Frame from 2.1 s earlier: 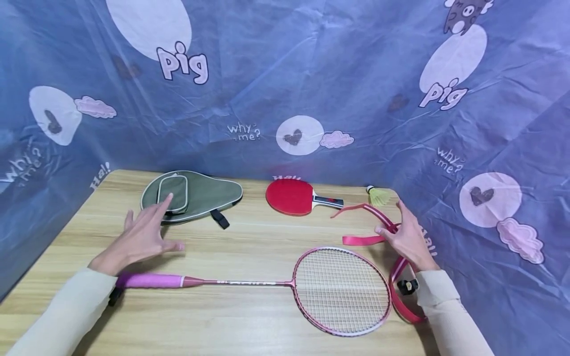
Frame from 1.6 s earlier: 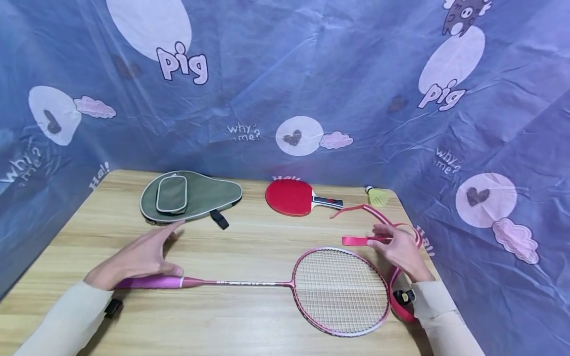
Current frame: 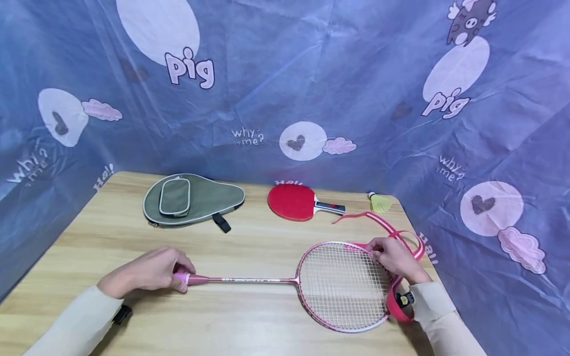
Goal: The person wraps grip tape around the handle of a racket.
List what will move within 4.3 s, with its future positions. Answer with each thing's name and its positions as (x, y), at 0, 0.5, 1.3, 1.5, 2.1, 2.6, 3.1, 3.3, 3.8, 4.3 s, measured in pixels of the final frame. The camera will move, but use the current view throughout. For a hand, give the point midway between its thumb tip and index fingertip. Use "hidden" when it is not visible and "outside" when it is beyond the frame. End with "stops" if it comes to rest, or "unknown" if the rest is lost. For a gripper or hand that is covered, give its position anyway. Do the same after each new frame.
pink badminton racket: (296, 281) (301, 270) (314, 260) (315, 240) (316, 182) (273, 156) (173, 162) (166, 169) (160, 174) (153, 174)
left hand: (194, 287) (204, 284) (214, 299) (219, 296) (247, 284) (269, 297) (267, 268) (270, 261) (273, 243) (265, 233)
right hand: (377, 256) (380, 241) (390, 210) (429, 193) (376, 209) (294, 264) (281, 286) (284, 276) (293, 259) (287, 250)

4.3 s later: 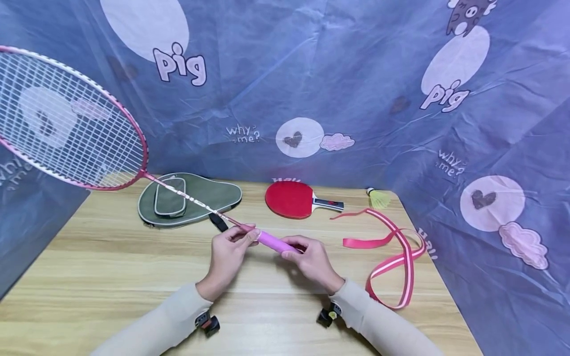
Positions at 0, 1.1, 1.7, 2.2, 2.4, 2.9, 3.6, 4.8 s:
pink grip tape strip: (405, 256) (405, 256) (405, 256) (407, 244) (408, 244) (407, 244) (381, 246) (374, 248)
right hand: (285, 250) (294, 244) (350, 220) (356, 242) (357, 244) (353, 229) (273, 225) (264, 232)

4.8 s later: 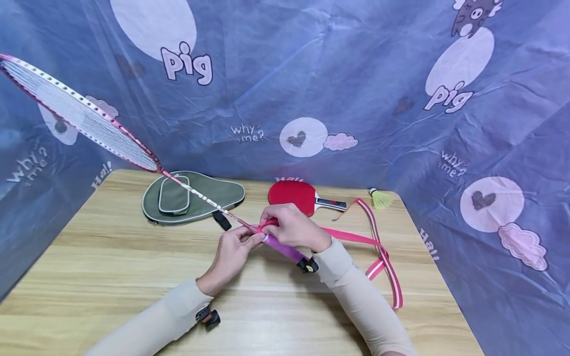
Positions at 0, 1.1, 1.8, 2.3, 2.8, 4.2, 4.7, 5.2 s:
pink badminton racket: (161, 170) (150, 193) (143, 205) (142, 209) (139, 212) (146, 214) stops

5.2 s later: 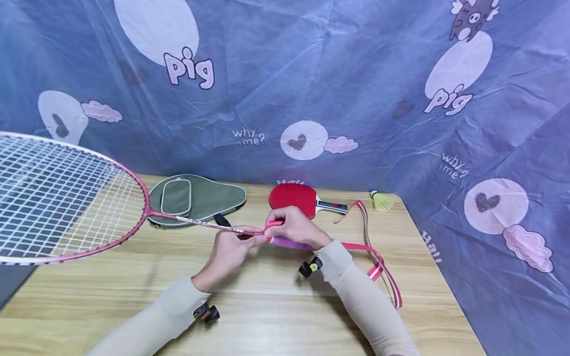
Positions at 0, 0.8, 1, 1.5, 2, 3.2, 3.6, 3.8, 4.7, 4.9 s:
pink badminton racket: (149, 212) (150, 211) (150, 216) (148, 219) (146, 220) (146, 224) stops

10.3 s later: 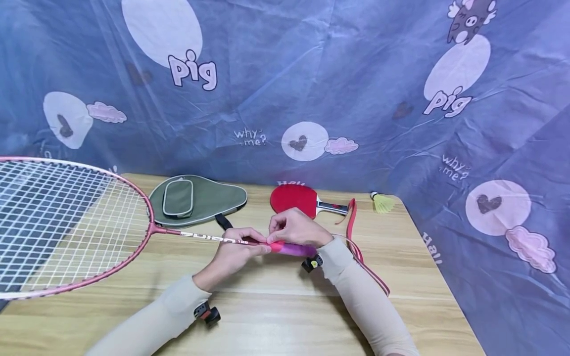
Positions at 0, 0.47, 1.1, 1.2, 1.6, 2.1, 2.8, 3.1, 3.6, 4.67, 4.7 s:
pink badminton racket: (154, 228) (155, 225) (152, 226) (152, 227) (150, 224) (149, 223) (148, 216) (148, 217) (150, 218) (143, 232) (144, 232)
pink grip tape strip: (355, 251) (349, 234) (346, 234) (345, 233) (344, 232) (343, 232) (345, 230) stops

